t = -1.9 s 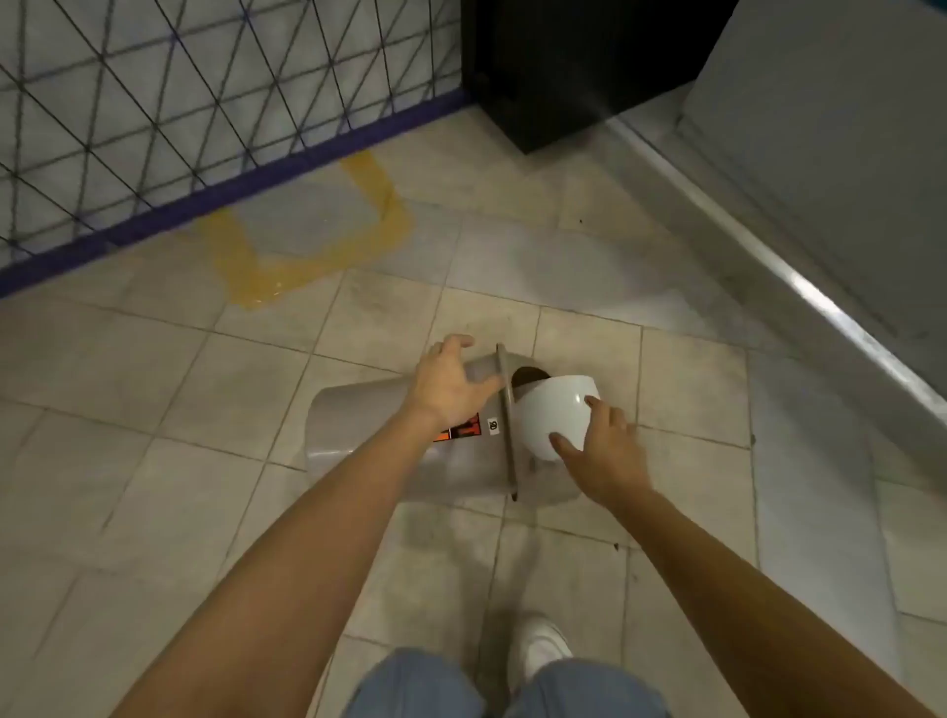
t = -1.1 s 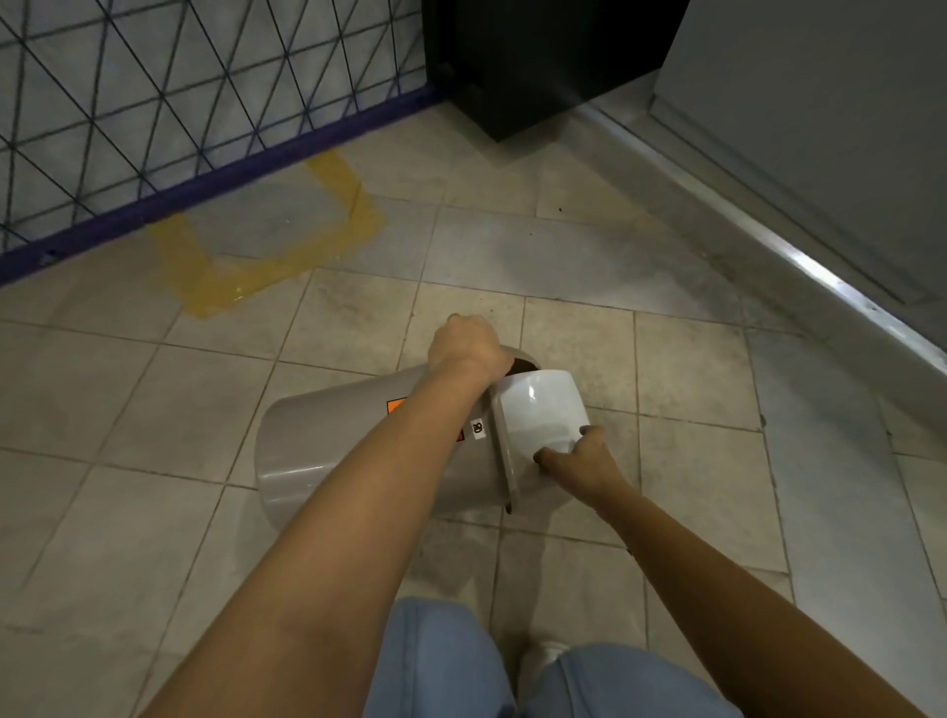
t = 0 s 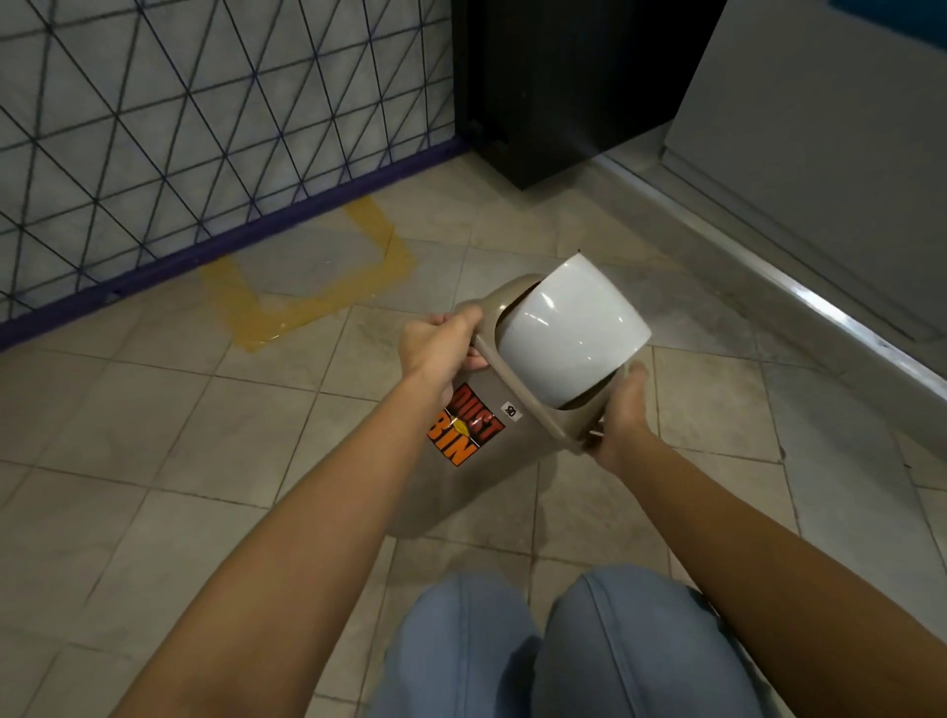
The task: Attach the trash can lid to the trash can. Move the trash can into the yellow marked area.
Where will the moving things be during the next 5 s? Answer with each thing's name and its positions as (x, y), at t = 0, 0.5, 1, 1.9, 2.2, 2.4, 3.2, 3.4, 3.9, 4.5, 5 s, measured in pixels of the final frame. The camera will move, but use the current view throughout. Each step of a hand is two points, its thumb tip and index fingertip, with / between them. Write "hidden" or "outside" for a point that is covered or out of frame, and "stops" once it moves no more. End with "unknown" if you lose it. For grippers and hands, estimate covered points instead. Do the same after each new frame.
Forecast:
beige trash can with white swing lid: (506, 391) (503, 374) (479, 379) (479, 393) (460, 392) (437, 385) (417, 368) (413, 365) (417, 363) (414, 340) (398, 310)
left hand: (479, 326)/(471, 329) (439, 357)/(418, 313) (372, 363)/(380, 363) (384, 396)/(381, 348) (361, 410)/(356, 358) (344, 407)/(330, 365) (430, 438)/(313, 378) (430, 426)/(319, 366) (400, 438)/(393, 421) (406, 412)/(415, 390) (390, 378)/(396, 352)
right hand: (625, 364)/(589, 387) (596, 396)/(584, 382) (573, 370)/(569, 343) (572, 423)/(564, 346) (556, 423)/(550, 355) (535, 402)/(525, 344) (443, 442)/(498, 317) (437, 430)/(495, 309) (451, 428)/(479, 339) (461, 402)/(451, 387) (444, 365)/(436, 352)

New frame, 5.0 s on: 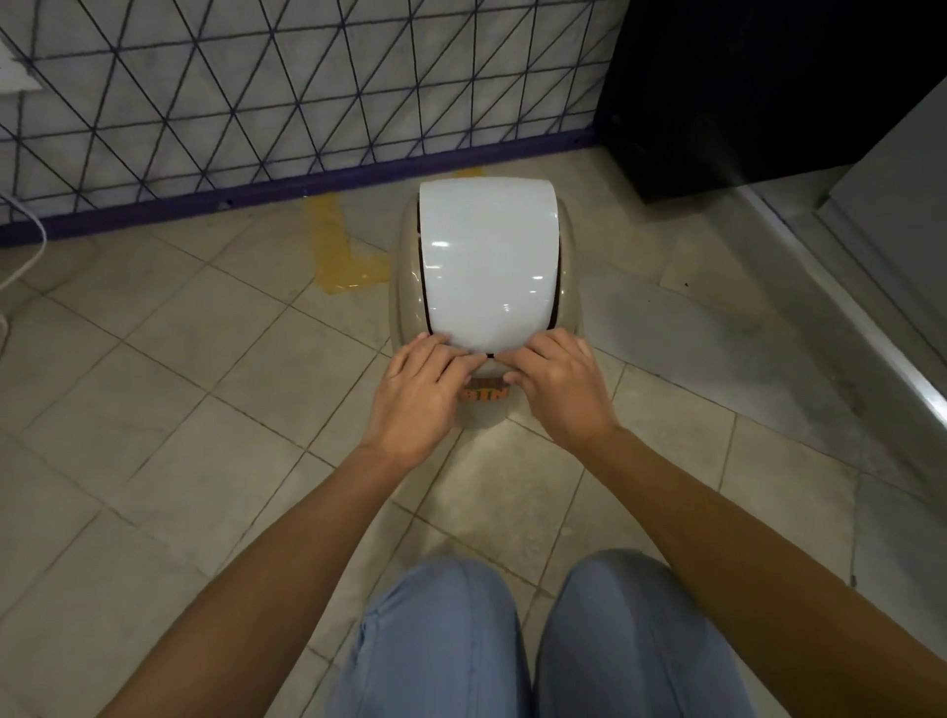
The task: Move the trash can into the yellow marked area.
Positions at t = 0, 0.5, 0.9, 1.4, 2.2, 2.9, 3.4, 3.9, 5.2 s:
beige trash can with white swing lid: (485, 305) (464, 264) (429, 229) (416, 202) (403, 195) (392, 169) (390, 163) (391, 158) (380, 131)
left hand: (456, 371)/(470, 347) (436, 334)/(448, 312) (404, 302)/(420, 274) (399, 272)/(407, 247) (384, 262)/(396, 243) (372, 240)/(383, 210) (387, 223)/(352, 181) (384, 207)/(336, 165) (374, 177)/(311, 135)
right hand: (515, 376)/(510, 360) (493, 329)/(483, 315) (471, 291)/(458, 280) (457, 269)/(445, 247) (442, 261)/(431, 244) (415, 220)/(409, 202) (417, 226)/(424, 173) (419, 205)/(464, 137) (405, 173)/(449, 119)

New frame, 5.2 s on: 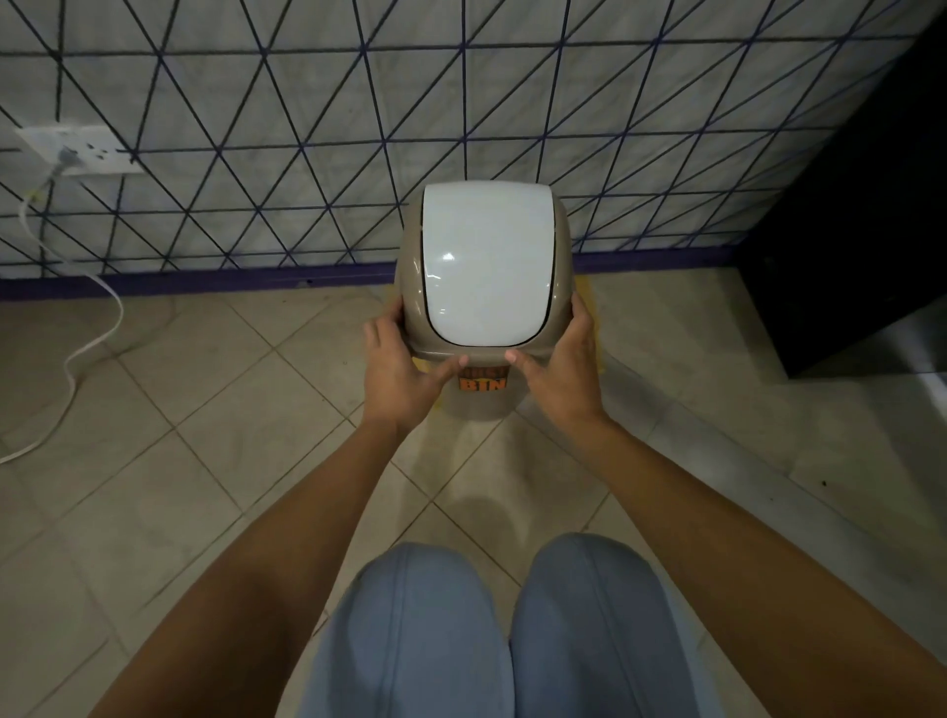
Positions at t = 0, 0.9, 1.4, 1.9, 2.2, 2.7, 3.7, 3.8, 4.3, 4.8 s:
beige trash can with white swing lid: (484, 301) (477, 278) (478, 261) (486, 246) (491, 238) (493, 235) stops
left hand: (466, 358)/(403, 295) (443, 310)/(397, 264) (445, 288)/(400, 245) (453, 272)/(410, 231) (459, 262)/(415, 223) (464, 263)/(412, 221) (467, 263)/(419, 224) (468, 263)/(418, 225) (473, 270)/(423, 224) (472, 272)/(421, 222)
right hand: (504, 354)/(572, 293) (499, 325)/(558, 262) (499, 306)/(554, 244) (510, 288)/(563, 227) (514, 277)/(563, 219) (516, 272)/(570, 217) (542, 265)/(575, 231) (544, 264)/(577, 229) (536, 267)/(580, 216) (538, 266)/(578, 215)

